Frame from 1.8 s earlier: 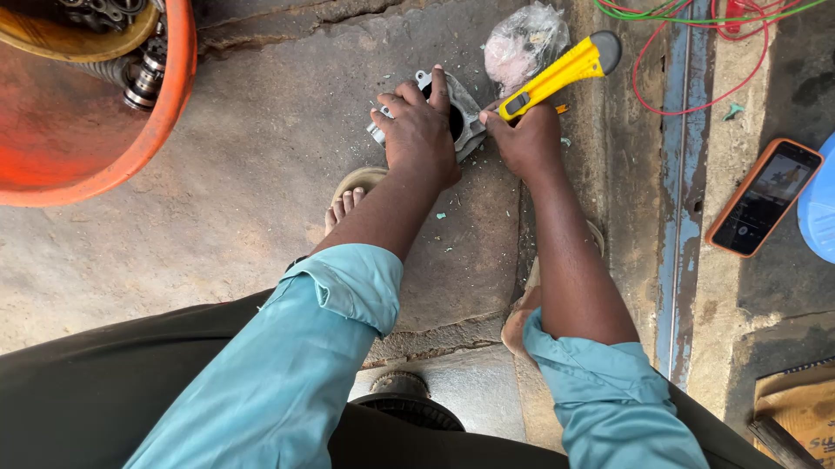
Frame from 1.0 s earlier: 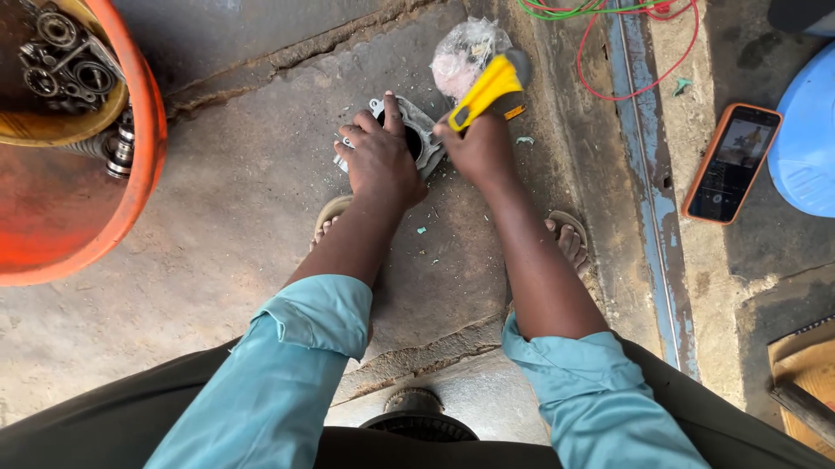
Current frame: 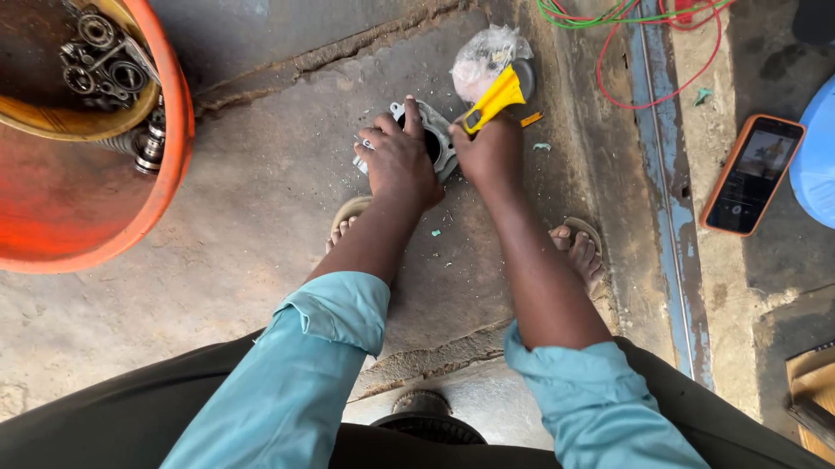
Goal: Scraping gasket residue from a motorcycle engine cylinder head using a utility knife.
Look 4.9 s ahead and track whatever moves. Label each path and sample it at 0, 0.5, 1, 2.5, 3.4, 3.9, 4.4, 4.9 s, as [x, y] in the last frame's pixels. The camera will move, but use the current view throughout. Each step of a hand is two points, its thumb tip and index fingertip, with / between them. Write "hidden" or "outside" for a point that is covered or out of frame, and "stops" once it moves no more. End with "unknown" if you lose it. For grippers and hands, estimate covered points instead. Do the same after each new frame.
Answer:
yellow utility knife: [494, 99] [505, 104] [536, 105] [496, 105] [501, 113] [500, 105] [511, 102] [526, 98]
right hand: [452, 128]/[459, 123] [459, 129]/[465, 124] [465, 131]/[476, 124] [454, 132]/[466, 126] [458, 140]/[470, 137] [474, 125]/[491, 124] [455, 124]/[463, 122] [462, 132]/[471, 126]

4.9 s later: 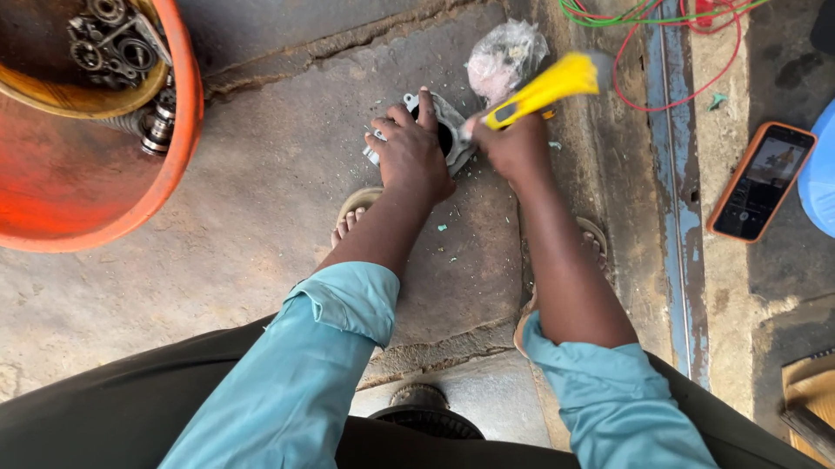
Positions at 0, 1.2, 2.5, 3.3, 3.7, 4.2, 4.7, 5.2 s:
yellow utility knife: [539, 92] [510, 94] [548, 76] [583, 67] [581, 73] [560, 73] [560, 88] [567, 117]
finned metal engine cylinder block: [428, 135] [428, 135] [428, 135] [432, 125] [434, 129] [423, 156] [440, 133] [433, 132]
left hand: [445, 184]/[415, 88] [439, 183]/[411, 90] [399, 168]/[378, 147] [410, 153]/[399, 148] [383, 140]/[372, 135] [385, 144]/[381, 140] [454, 137]/[408, 88] [430, 100]/[415, 84]
right hand: [472, 125]/[482, 119] [475, 124]/[491, 116] [469, 120]/[477, 109] [498, 98]/[507, 92] [502, 102]/[509, 96] [493, 111]/[499, 107] [489, 122]/[499, 113] [493, 130]/[498, 123]

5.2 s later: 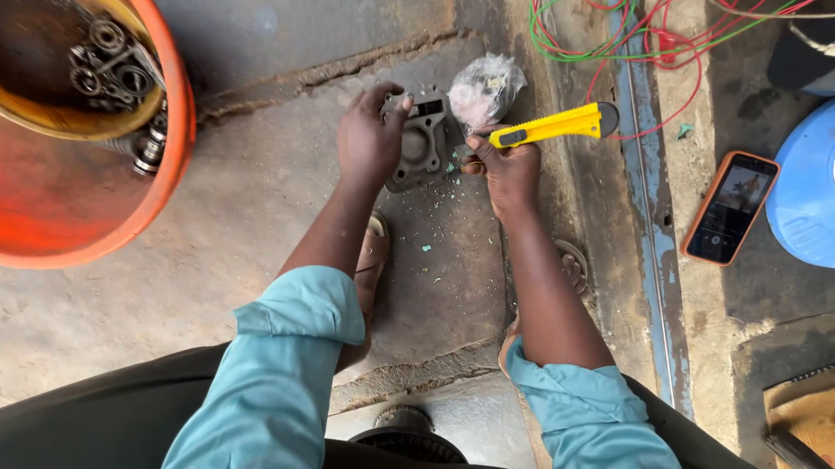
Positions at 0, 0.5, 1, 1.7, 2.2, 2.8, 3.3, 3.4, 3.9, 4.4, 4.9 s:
yellow utility knife: [545, 126] [529, 139] [511, 167] [507, 180] [500, 174] [502, 170] [496, 166] [500, 165] [507, 160] [514, 132] [525, 127]
finned metal engine cylinder block: [414, 138] [430, 139] [433, 133] [431, 137] [432, 135] [432, 137] [430, 134] stops
left hand: [409, 107]/[395, 91] [410, 92]/[416, 94] [393, 91]/[406, 92] [404, 83]/[401, 103] [404, 86]/[406, 101] [402, 88]/[403, 94] [397, 89]/[403, 96] [393, 87]/[401, 101] stops
right hand: [472, 138]/[478, 131] [466, 151]/[468, 144] [453, 165]/[457, 163] [450, 170]/[457, 174] [436, 170]/[444, 170] [435, 169]/[442, 172] [429, 171]/[436, 176] [431, 170]/[434, 174] [438, 167]/[444, 172] [451, 126]/[458, 128] [459, 120]/[465, 126]

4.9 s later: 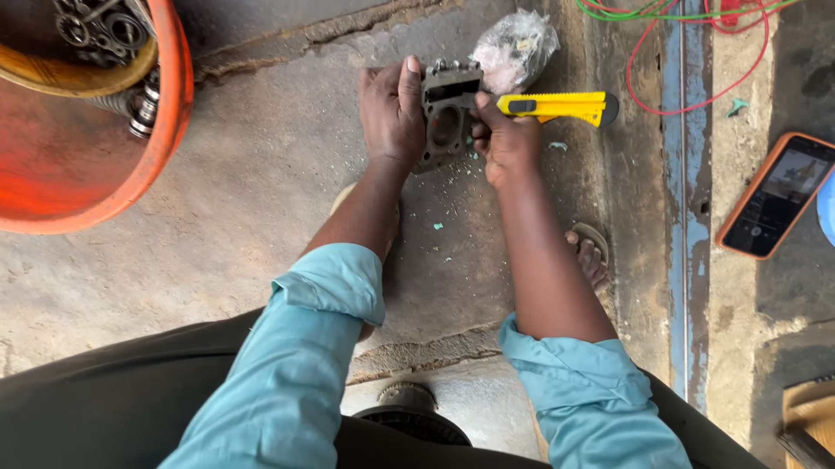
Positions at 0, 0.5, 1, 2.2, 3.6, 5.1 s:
yellow utility knife: [548, 106] [539, 101] [536, 102] [545, 107] [549, 110] [550, 146]
finned metal engine cylinder block: [444, 115] [444, 115] [445, 116] [449, 114] [390, 102] [421, 175]
left hand: [411, 62]/[418, 80] [413, 62]/[418, 83] [420, 61]/[417, 91] [418, 63]/[425, 81] [365, 46]/[372, 61] [375, 218]/[390, 126]
right hand: [479, 97]/[484, 103] [465, 99]/[476, 103] [463, 104]/[469, 106] [457, 107]/[467, 110] [469, 121]/[478, 112] [465, 166]/[470, 154]

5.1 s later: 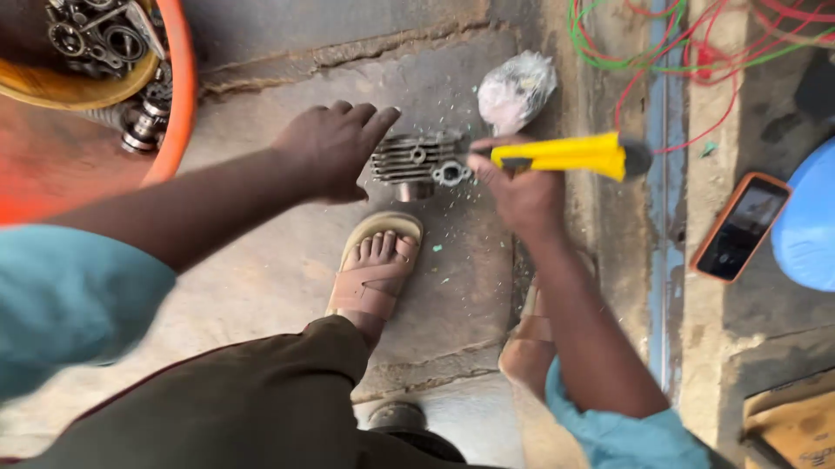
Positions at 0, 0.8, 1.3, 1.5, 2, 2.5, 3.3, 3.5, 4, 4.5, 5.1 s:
yellow utility knife: [561, 155] [528, 242] [508, 264] [542, 243] [572, 192] [565, 191] [566, 192] [548, 192] [578, 168] [586, 171] [591, 208]
finned metal engine cylinder block: [417, 163] [420, 163] [442, 155] [445, 159] stops
left hand: [362, 202]/[392, 104] [398, 182]/[420, 140] [439, 174]/[443, 139] [429, 178]/[447, 140] [437, 197]/[460, 171] [437, 195]/[463, 164] [450, 191]/[468, 161] [445, 192]/[465, 153] stops
right hand: [470, 162]/[478, 150] [466, 213]/[469, 205] [472, 216]/[472, 208] [494, 203]/[494, 199] [509, 196]/[515, 189] [500, 202]/[506, 198] [501, 201]/[506, 197] [477, 209]/[485, 202] [504, 186]/[512, 182] [514, 184]/[518, 180] [513, 192]/[524, 189]

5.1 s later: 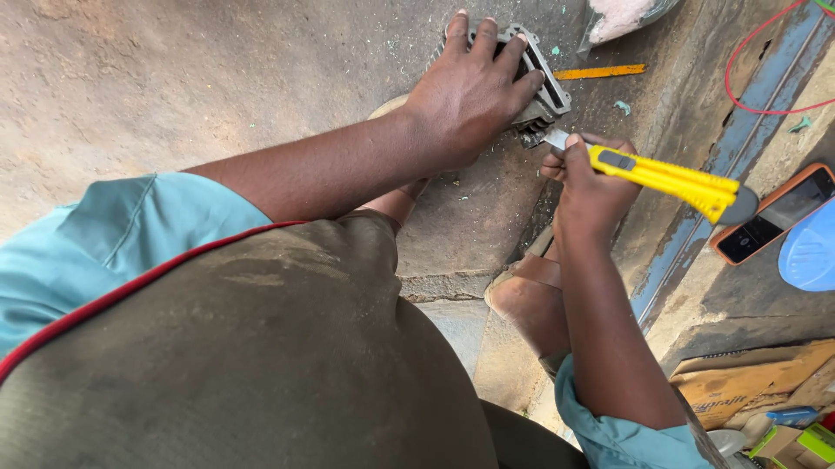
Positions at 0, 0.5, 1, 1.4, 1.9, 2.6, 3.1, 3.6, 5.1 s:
yellow utility knife: [663, 179] [621, 197] [682, 184] [647, 178] [642, 179] [661, 193] [662, 189] [665, 166] [637, 167]
left hand: [493, 117]/[534, 67] [482, 126]/[534, 63] [480, 129]/[522, 52] [487, 126]/[523, 51] [487, 128]/[525, 54] [485, 129]/[526, 49] [484, 131]/[529, 49] [482, 131]/[530, 50] [482, 134]/[519, 55]
right hand: [572, 136]/[587, 136] [557, 138]/[573, 143] [605, 120]/[622, 126] [575, 119]/[592, 125] [569, 123]/[587, 125] [584, 134]/[601, 137] [589, 125]/[605, 132] [574, 120]/[590, 124] [561, 116]/[572, 116]

